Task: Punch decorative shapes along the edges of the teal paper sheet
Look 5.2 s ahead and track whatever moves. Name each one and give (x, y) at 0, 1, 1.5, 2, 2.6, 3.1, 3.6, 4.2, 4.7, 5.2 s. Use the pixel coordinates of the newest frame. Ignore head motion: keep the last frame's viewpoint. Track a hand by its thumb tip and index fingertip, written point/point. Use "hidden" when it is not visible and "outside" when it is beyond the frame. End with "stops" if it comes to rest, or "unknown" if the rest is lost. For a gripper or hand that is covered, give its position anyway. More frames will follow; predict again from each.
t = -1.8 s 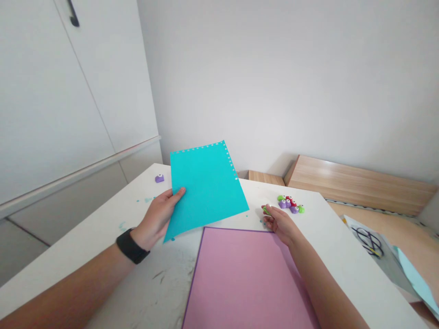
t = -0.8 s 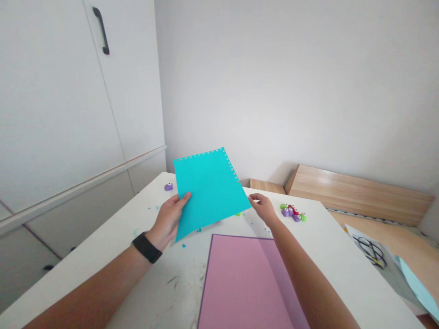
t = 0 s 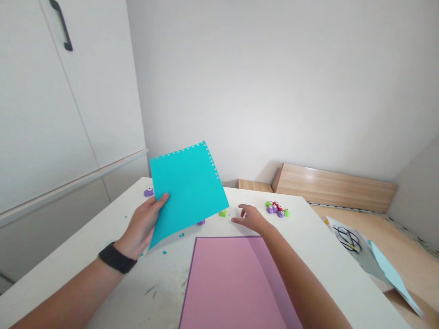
teal paper sheet: (185, 191) (207, 220) (209, 221) (209, 221) (209, 222) (205, 213) (203, 208) stops
purple craft punch: (281, 213) (281, 213) (281, 213) (275, 214) (275, 216) (248, 211) (236, 219) stops
left hand: (172, 199)/(174, 192) (187, 209)/(193, 203) (192, 213)/(196, 208) (192, 213)/(196, 207) (193, 213)/(196, 208) (187, 207)/(191, 202) (185, 205)/(184, 208) stops
right hand: (233, 221)/(238, 207) (283, 204)/(285, 203) (280, 213)/(283, 212) (278, 214)/(277, 213) (279, 222)/(273, 214) (249, 216)/(249, 211) (238, 225)/(239, 220) stops

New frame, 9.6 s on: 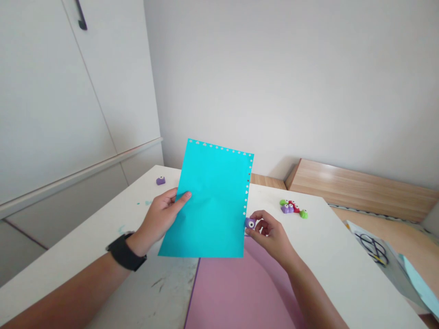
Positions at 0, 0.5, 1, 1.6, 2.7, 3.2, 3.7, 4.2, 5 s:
purple craft punch: (250, 223) (249, 221) (245, 225) (244, 224) (245, 224) (246, 222) (247, 222) (246, 223) (268, 215)
right hand: (248, 229)/(251, 222) (248, 227)/(252, 221) (244, 232)/(247, 222) (244, 230)/(244, 221) (245, 229)/(242, 222) (245, 228)/(244, 220) (246, 227)/(244, 221) (247, 226)/(244, 222) (271, 208)/(267, 211)

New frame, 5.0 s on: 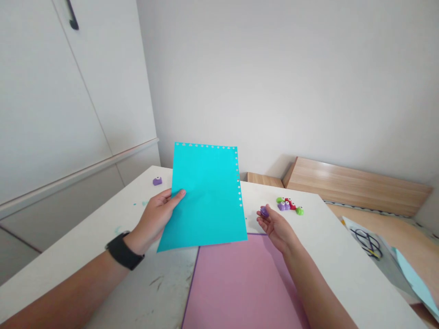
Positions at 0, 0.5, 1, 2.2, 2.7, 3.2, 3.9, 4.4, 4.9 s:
teal paper sheet: (205, 195) (191, 181) (191, 181) (190, 179) hidden hidden (214, 214) (213, 209) (206, 196)
purple craft punch: (264, 212) (262, 211) (229, 209) (227, 210) (223, 210) (213, 213) hidden hidden hidden
green craft punch: (300, 211) (300, 211) (300, 211) (300, 211) (300, 211) (300, 211) (301, 210) (282, 196) (246, 213)
left hand: (186, 192)/(189, 188) (174, 186)/(179, 183) (173, 188)/(177, 183) (176, 188)/(180, 182) unknown
right hand: (267, 205)/(263, 209) (265, 202)/(260, 206) (228, 206)/(230, 207) (287, 205)/(288, 201) (228, 215)/(226, 209) (242, 199)/(240, 196) (301, 213)/(298, 205) (282, 199)/(284, 194) (245, 219)/(248, 211)

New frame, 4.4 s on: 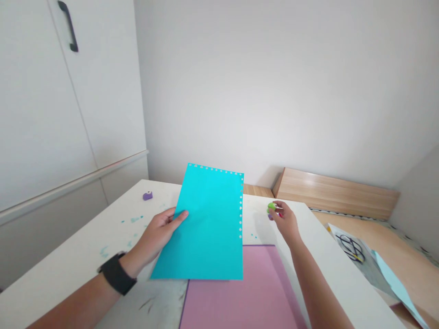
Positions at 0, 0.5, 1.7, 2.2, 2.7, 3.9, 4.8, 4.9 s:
teal paper sheet: (208, 223) (201, 211) stops
green craft punch: (272, 207) (239, 226) (239, 227) (237, 230) (234, 234) stops
left hand: (189, 216)/(190, 212) (181, 209)/(182, 209) (181, 209)/(183, 210) (181, 209)/(183, 209) (183, 210)/(186, 209) (183, 210)/(186, 208) (182, 209)/(184, 204) (183, 208)/(184, 204)
right hand: (272, 210)/(273, 205) (239, 231)/(241, 224) (240, 234)/(241, 227) (237, 237)/(238, 228) (234, 241)/(235, 230) (232, 243)/(231, 234) stops

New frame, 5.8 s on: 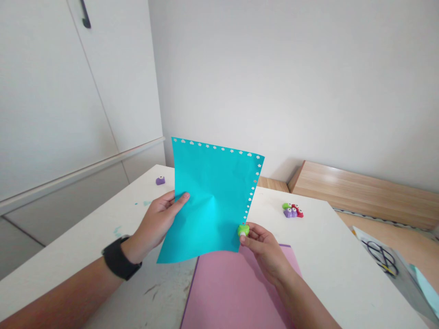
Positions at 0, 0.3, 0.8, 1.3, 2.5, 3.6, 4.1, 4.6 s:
teal paper sheet: (209, 200) (210, 201) (208, 200) (209, 200) (212, 198) (213, 200) (210, 198) (185, 176)
green craft punch: (244, 230) (242, 232) (243, 230) (244, 230) (244, 231) (247, 231) (254, 221) (265, 218)
left hand: (189, 196)/(193, 189) (190, 195)/(194, 190) (189, 195)/(193, 189) (189, 194)/(193, 190) (196, 203)/(201, 193) (198, 203)/(203, 192) (195, 202)/(200, 191) (175, 185)/(178, 177)
right hand: (242, 239)/(242, 227) (242, 241)/(242, 230) (242, 240)/(243, 228) (244, 238)/(242, 227) (244, 238)/(241, 230) (246, 235)/(243, 229) (263, 219)/(256, 214) (266, 212)/(264, 216)

